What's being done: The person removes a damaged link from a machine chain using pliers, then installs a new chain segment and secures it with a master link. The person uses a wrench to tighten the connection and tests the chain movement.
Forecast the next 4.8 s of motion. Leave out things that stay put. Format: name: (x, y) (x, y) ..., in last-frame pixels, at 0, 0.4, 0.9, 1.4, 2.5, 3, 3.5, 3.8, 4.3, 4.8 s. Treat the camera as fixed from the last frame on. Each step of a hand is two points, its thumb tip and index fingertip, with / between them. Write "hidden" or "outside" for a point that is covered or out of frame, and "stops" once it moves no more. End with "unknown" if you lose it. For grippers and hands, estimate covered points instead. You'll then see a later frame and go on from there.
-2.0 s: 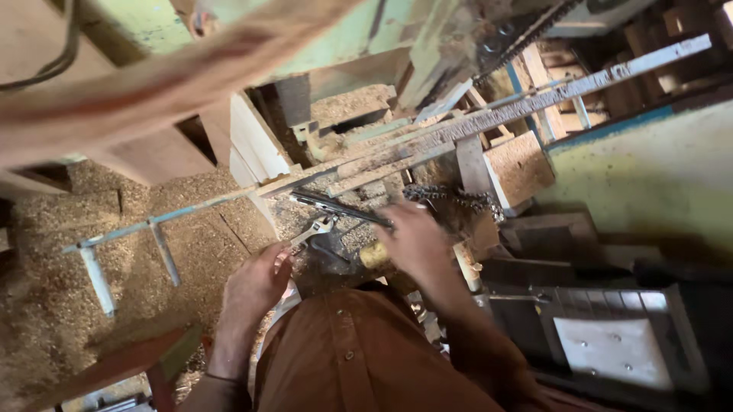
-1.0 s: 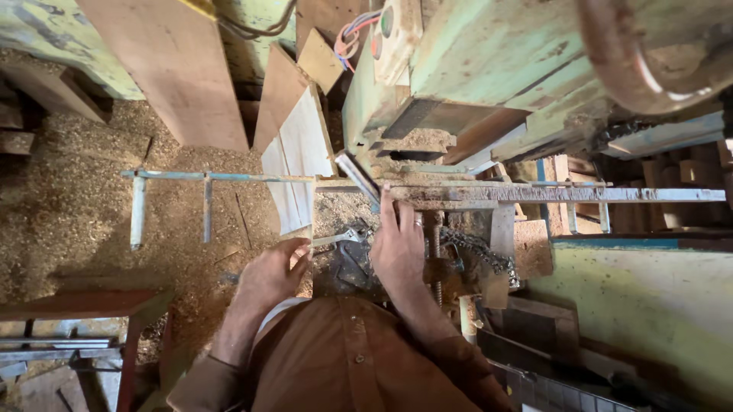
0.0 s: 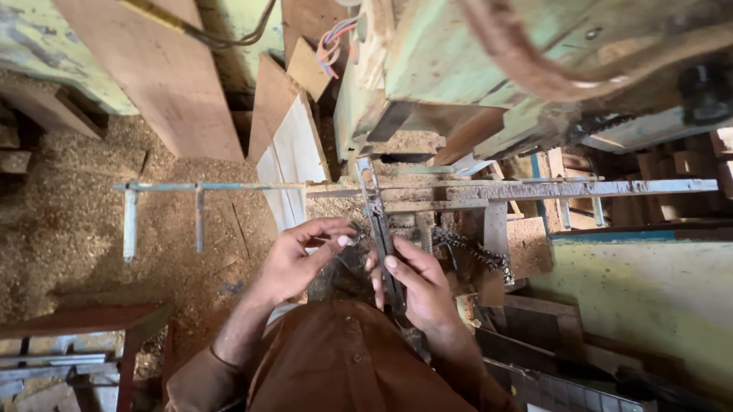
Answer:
dark slotted metal guide bar: (380, 232) (408, 242) (413, 244) (417, 224) (424, 214) (387, 221) (291, 206) (294, 199) (349, 205) (492, 209)
left hand: (342, 246)/(348, 224) (364, 199)/(375, 170) (388, 207)/(401, 178) (426, 218)/(438, 189) (423, 200)/(429, 169) (375, 217)/(379, 192) (281, 203)/(272, 180) (283, 198)/(272, 173) (349, 200)/(338, 180) (550, 216)/(525, 174)
right hand: (390, 261)/(375, 242) (413, 282)/(401, 257) (409, 286)/(425, 251) (433, 220)/(435, 195) (411, 264)/(424, 237) (507, 177)/(520, 174) (527, 143)/(536, 142) (463, 170)/(463, 171) (408, 240)/(427, 222) (445, 222)/(489, 214)

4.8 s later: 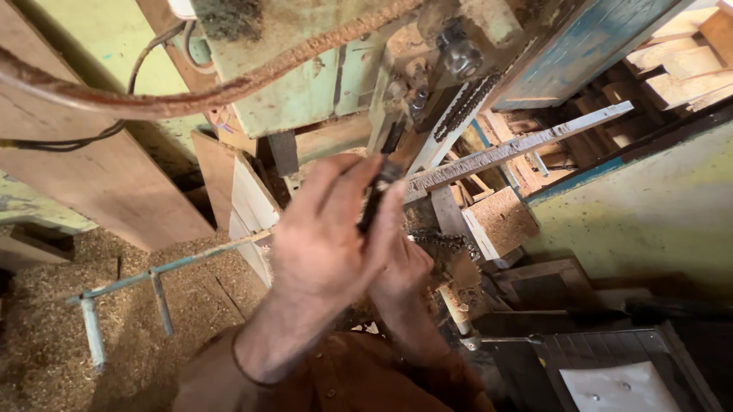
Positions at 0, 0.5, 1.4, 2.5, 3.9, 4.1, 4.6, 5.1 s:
dark slotted metal guide bar: (376, 199) (415, 170) (398, 151) (396, 157) (406, 142) (399, 141) (395, 149) (393, 156)
left hand: (399, 189)/(368, 162) (398, 214)/(373, 195) (379, 207)/(347, 176) (381, 195)/(349, 160) (406, 162)/(370, 141) (393, 155)/(357, 126) (388, 157)/(373, 120) (400, 148)/(378, 136)
right hand: (358, 225)/(392, 202) (393, 209)/(401, 189) (384, 186)/(383, 175) (380, 190)/(382, 178) (402, 160)/(414, 149) (399, 153)/(411, 143) (398, 141)/(414, 130) (469, 178)/(476, 162)

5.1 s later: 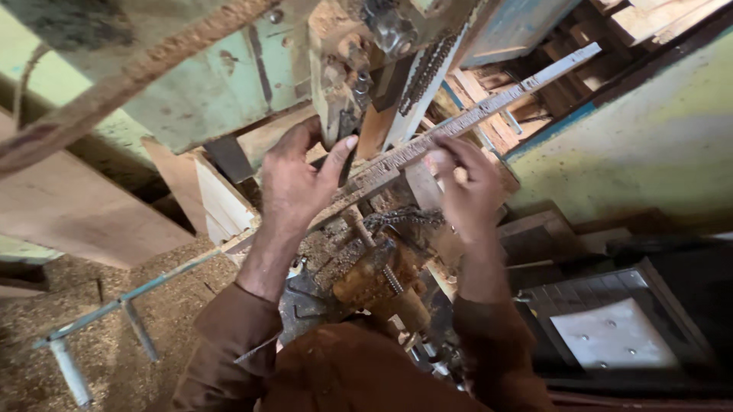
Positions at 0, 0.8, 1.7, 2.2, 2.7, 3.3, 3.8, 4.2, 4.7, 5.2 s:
dark slotted metal guide bar: (346, 149) (352, 147) (346, 148) (344, 144) (343, 146) (342, 140) (336, 131) stops
dark cutting chain loop: (403, 217) (403, 217) (404, 218) (403, 217) (407, 216) (400, 213) (374, 213) (286, 293) (170, 355) (289, 176)
left hand: (351, 140)/(327, 128) (355, 138)/(328, 121) (351, 142)/(324, 127) (348, 143)/(324, 129) (346, 141)/(320, 123) (346, 141)/(319, 128) (340, 138)/(312, 126) (339, 141)/(310, 124) stops
right hand: (433, 159)/(438, 140) (451, 236)/(458, 218) (449, 217)/(454, 213) (445, 220)/(451, 213) (451, 232)/(457, 214) (461, 204)/(462, 195) (478, 160)/(485, 131) (477, 159)/(496, 114) (450, 152)/(457, 104) (443, 18)/outside

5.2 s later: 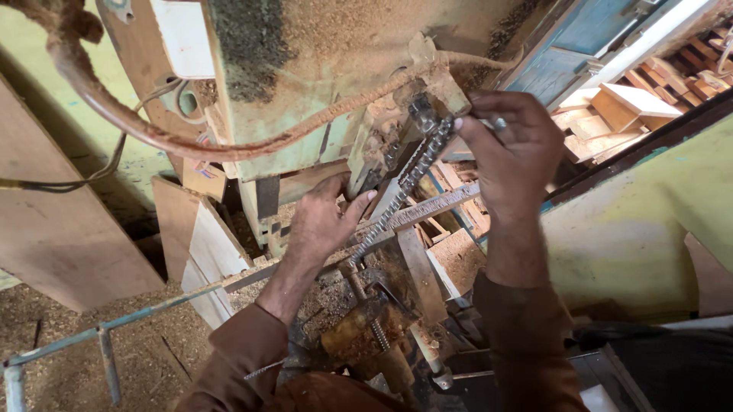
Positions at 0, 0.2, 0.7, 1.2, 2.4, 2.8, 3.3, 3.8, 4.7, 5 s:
dark slotted metal guide bar: (370, 185) (370, 185) (371, 186) (370, 187) (371, 193) (373, 195) (373, 195) (370, 199) (372, 212) (372, 218)
dark cutting chain loop: (407, 185) (413, 167) (407, 186) (404, 172) (400, 164) (390, 171) (398, 169) (394, 172) stops
left hand: (371, 195)/(346, 182) (369, 195)/(346, 185) (372, 197)/(347, 191) (373, 198)/(347, 186) (373, 200)/(352, 184) (372, 201)/(351, 186) (370, 199)/(353, 185) (367, 199)/(353, 182) (364, 250)/(339, 217) (359, 258)/(351, 248)
right hand: (467, 121)/(484, 102) (465, 115)/(477, 97) (458, 132)/(463, 118) (442, 148)/(447, 137) (436, 138)/(441, 120) (424, 126)/(438, 105) (455, 126)/(456, 106) (373, 232)/(368, 221) (371, 232)/(364, 230) (373, 233)/(366, 232)

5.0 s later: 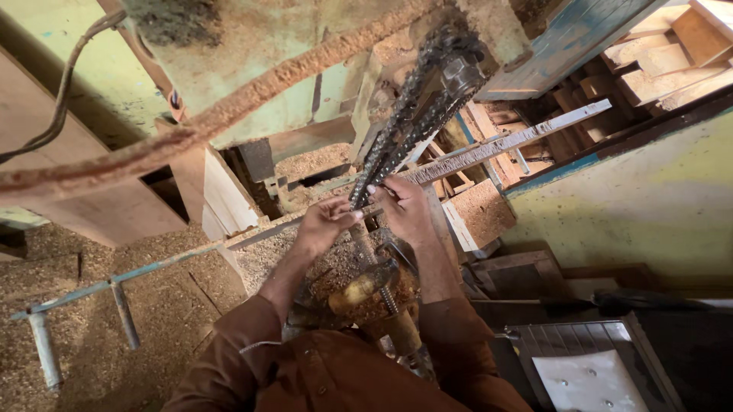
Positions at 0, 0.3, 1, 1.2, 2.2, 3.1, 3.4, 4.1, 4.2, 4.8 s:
dark slotted metal guide bar: (376, 169) (375, 171) (367, 178) (365, 180) (368, 188) (370, 186) (372, 191) (375, 202) (374, 203) (363, 211)
dark cutting chain loop: (403, 120) (406, 121) (404, 121) (402, 120) (402, 125) (404, 128) (400, 129) (393, 152) stops
left hand: (359, 215)/(352, 201) (359, 208)/(357, 210) (353, 212)/(357, 210) (350, 215)/(351, 213) (351, 244)/(347, 230) (340, 257)/(331, 235) (343, 264)/(335, 243) (318, 278)/(323, 260) (312, 276)/(321, 260) (316, 284)/(318, 255)
right hand: (375, 189)/(368, 187) (373, 189)/(367, 188) (356, 208)/(353, 204) (353, 208)/(349, 206) (369, 177)/(380, 153) (370, 174)/(373, 162) (375, 170)/(377, 160) (386, 170)/(393, 164) (389, 169)/(396, 161) (369, 189)/(374, 177)

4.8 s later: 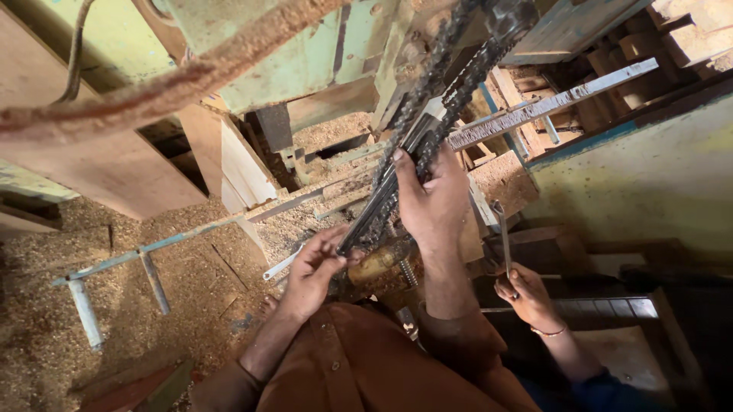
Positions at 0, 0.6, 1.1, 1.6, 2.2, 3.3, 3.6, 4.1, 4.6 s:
dark slotted metal guide bar: (392, 183) (412, 190) (415, 183) (402, 184) (402, 160) (409, 147) (420, 141) (415, 142) (412, 160)
dark cutting chain loop: (424, 126) (434, 122) (432, 122) (425, 116) (429, 93) (428, 91) (437, 83) (444, 68) (447, 69)
left hand: (343, 258)/(344, 229) (369, 235)/(372, 216) (352, 240)/(351, 222) (368, 240)/(365, 223) (390, 212)/(390, 206) (397, 206)/(393, 190) (373, 119)/(367, 97) (458, 54)/(432, 15) (472, 48)/(432, 22)
right hand: (400, 158)/(405, 146) (431, 160)/(438, 148) (437, 153)/(453, 139) (412, 159)/(420, 143) (412, 151)/(419, 135) (417, 139)/(426, 124) stops

